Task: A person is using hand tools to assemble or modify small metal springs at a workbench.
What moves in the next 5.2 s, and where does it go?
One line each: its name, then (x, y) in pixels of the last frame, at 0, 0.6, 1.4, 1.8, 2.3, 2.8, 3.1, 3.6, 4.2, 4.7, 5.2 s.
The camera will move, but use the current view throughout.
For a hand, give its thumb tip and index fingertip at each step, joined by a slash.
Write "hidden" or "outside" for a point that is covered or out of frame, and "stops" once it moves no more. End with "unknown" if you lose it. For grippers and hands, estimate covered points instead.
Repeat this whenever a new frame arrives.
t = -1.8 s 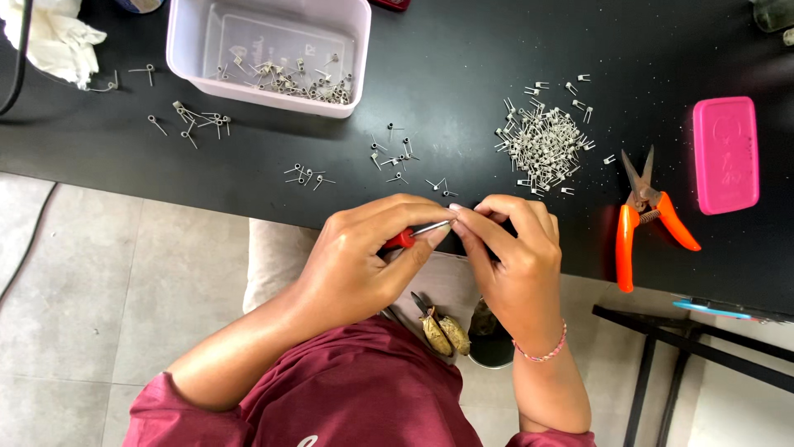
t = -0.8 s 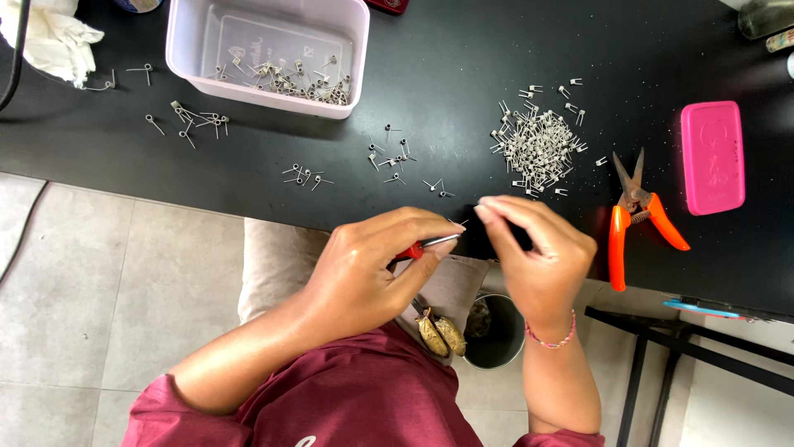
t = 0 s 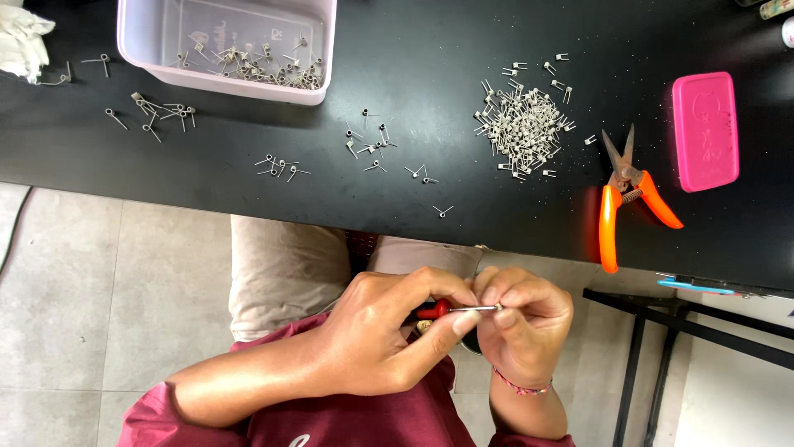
red-handled screwdriver: (439, 309) (446, 320) (431, 294) (430, 275) (430, 272) (424, 270) (426, 272) (432, 265) (415, 279) (419, 284) (424, 289)
pliers with yellow wrapped handles: (428, 324) (428, 324) (428, 324) (428, 319) (501, 324) (491, 306) (488, 301) (478, 302) (460, 306) stops
small metal torsion spring: (499, 307) (509, 321) (481, 299) (474, 278) (484, 274) (480, 263) (480, 264) (459, 254) (468, 275) (471, 273) (479, 283)
left hand: (468, 318)/(468, 298) (467, 322)/(477, 309) (476, 298)/(468, 286) (468, 265)/(469, 289) (477, 269)/(480, 274) (471, 262)/(474, 267) (469, 262)/(475, 265) (444, 262)/(479, 250) (451, 278)/(464, 278) (451, 275)/(464, 274) (458, 282)/(468, 286)
right hand: (503, 313)/(504, 305) (508, 327)/(533, 327) (504, 315)/(517, 287) (413, 322)/(424, 307) (522, 349)/(524, 328) (509, 330)/(525, 323) (501, 328)/(518, 328) (490, 330)/(506, 328) (497, 337)/(513, 326) (487, 335)/(507, 329) (512, 333)/(516, 325)

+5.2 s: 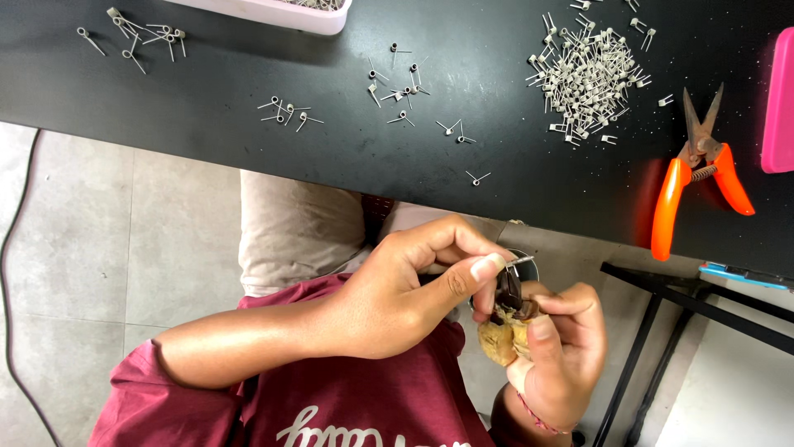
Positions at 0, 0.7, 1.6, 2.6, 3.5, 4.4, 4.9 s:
red-handled screwdriver: (449, 271) (445, 267) (454, 246) (438, 250) (458, 266) (462, 265) (453, 261)
pliers with yellow wrapped handles: (510, 320) (515, 312) (518, 315) (511, 319) (516, 319) (519, 318) (525, 308)
small metal torsion spring: (511, 266) (505, 259) (505, 242) (493, 249) (501, 271) (504, 268) (510, 256)
left hand: (491, 268)/(502, 271) (488, 263)/(502, 264) (496, 244)/(503, 225) (482, 244)/(490, 232) (482, 278)/(497, 253) (496, 292)/(508, 254) (491, 260)/(498, 243)
right hand: (542, 323)/(546, 312) (522, 328)/(537, 318) (512, 326)/(536, 330) (512, 329)/(535, 334) (520, 329)/(545, 327) (521, 325)/(544, 324) (528, 317)/(547, 313)

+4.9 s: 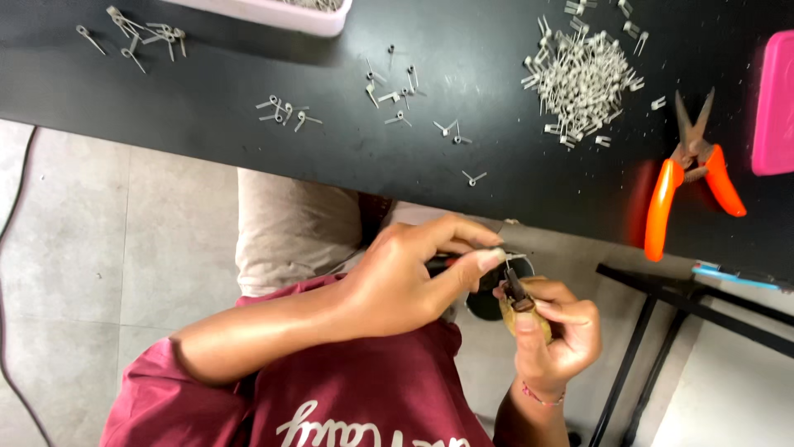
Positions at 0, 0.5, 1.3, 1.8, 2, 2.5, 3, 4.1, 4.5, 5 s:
red-handled screwdriver: (452, 262) (462, 255) (468, 259) (454, 263) (459, 261) (455, 265) (460, 262) (467, 303) (467, 327) (451, 319)
pliers with yellow wrapped handles: (522, 308) (518, 314) (522, 317) (522, 315) (523, 317) (522, 319) (527, 335) (539, 345) (532, 366) (512, 357)
small metal torsion spring: (507, 258) (505, 261) (512, 264) (510, 262) (515, 265) (509, 265) (516, 273) (522, 321) (506, 357) (490, 346)
left hand: (489, 261)/(496, 245) (492, 280)/(503, 244) (493, 274)/(512, 250) (489, 269)/(496, 238) (490, 254)/(507, 252) (492, 260)/(514, 234) (508, 268)/(507, 265) (513, 334)/(517, 314) (499, 349)/(498, 340) (484, 332)/(482, 337)
right hand: (525, 318)/(544, 314) (515, 325)/(541, 322) (521, 325)/(544, 324) (521, 322)/(544, 321) (524, 326)/(546, 326) (520, 325)/(543, 326) (530, 342)/(550, 340) (562, 356)/(564, 338) (550, 383)/(547, 359) (517, 379)/(522, 362)

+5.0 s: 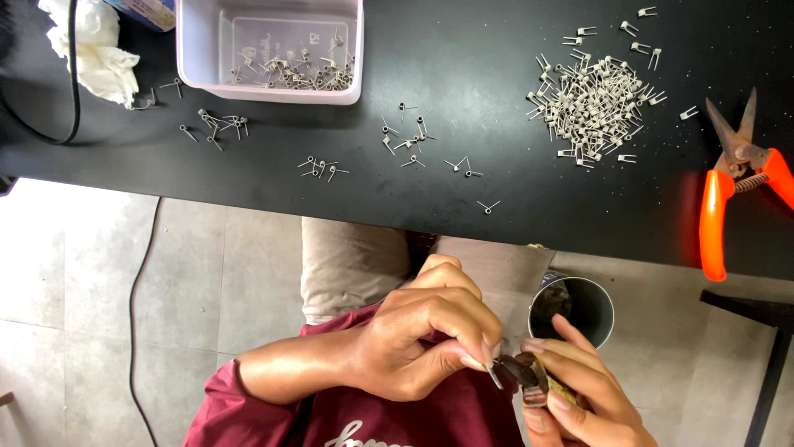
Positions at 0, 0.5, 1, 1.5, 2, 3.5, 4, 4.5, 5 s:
red-handled screwdriver: (452, 339) (457, 331) (448, 349) (447, 315) (452, 303) (451, 306) (422, 338) (442, 356) (445, 347)
pliers with yellow wrapped handles: (537, 382) (549, 377) (560, 362) (542, 374) (532, 370) (522, 374) (543, 393) outside outside
small metal torsion spring: (489, 365) (484, 363) (490, 381) (494, 336) (499, 313) (500, 317) hidden hidden hidden
left hand: (482, 352)/(482, 357) (477, 353)/(487, 360) (487, 370)/(490, 373) (494, 326)/(481, 344) (496, 309)/(476, 318) (491, 315)/(482, 325) (448, 392)/(475, 364) (459, 412)/(463, 388) (468, 390)/(495, 383)
right hand: (546, 406)/(546, 387) (553, 394)/(563, 380) (575, 385)/(585, 367) (552, 395)/(568, 386) (542, 390)/(568, 380) (554, 377)/(557, 370) (582, 426)/(580, 361) (498, 426)/outside (519, 411)/outside

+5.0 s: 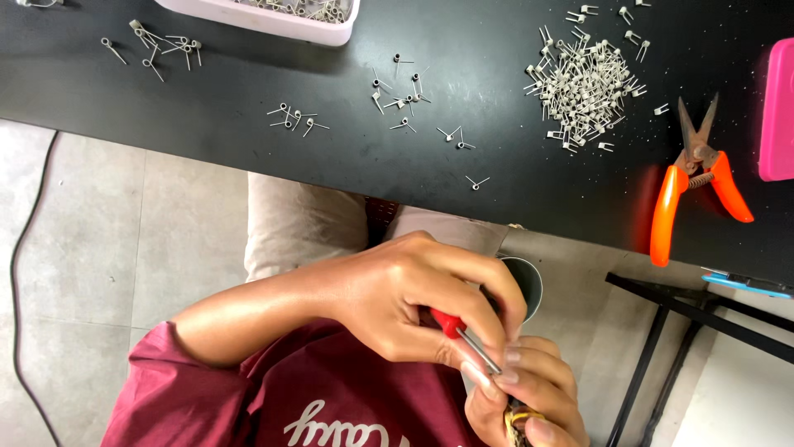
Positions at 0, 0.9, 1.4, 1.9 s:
red-handled screwdriver: (449, 324) (458, 309) (463, 310) (437, 311)
pliers with yellow wrapped handles: (521, 422) (532, 395) (533, 382) (520, 362)
left hand: (479, 369)/(500, 361) (480, 343)/(505, 347) (488, 349)/(504, 344) (475, 350)/(496, 340)
right hand: (496, 385)/(538, 422) (496, 375)/(530, 372) (498, 369)/(527, 360) (493, 365)/(514, 344)

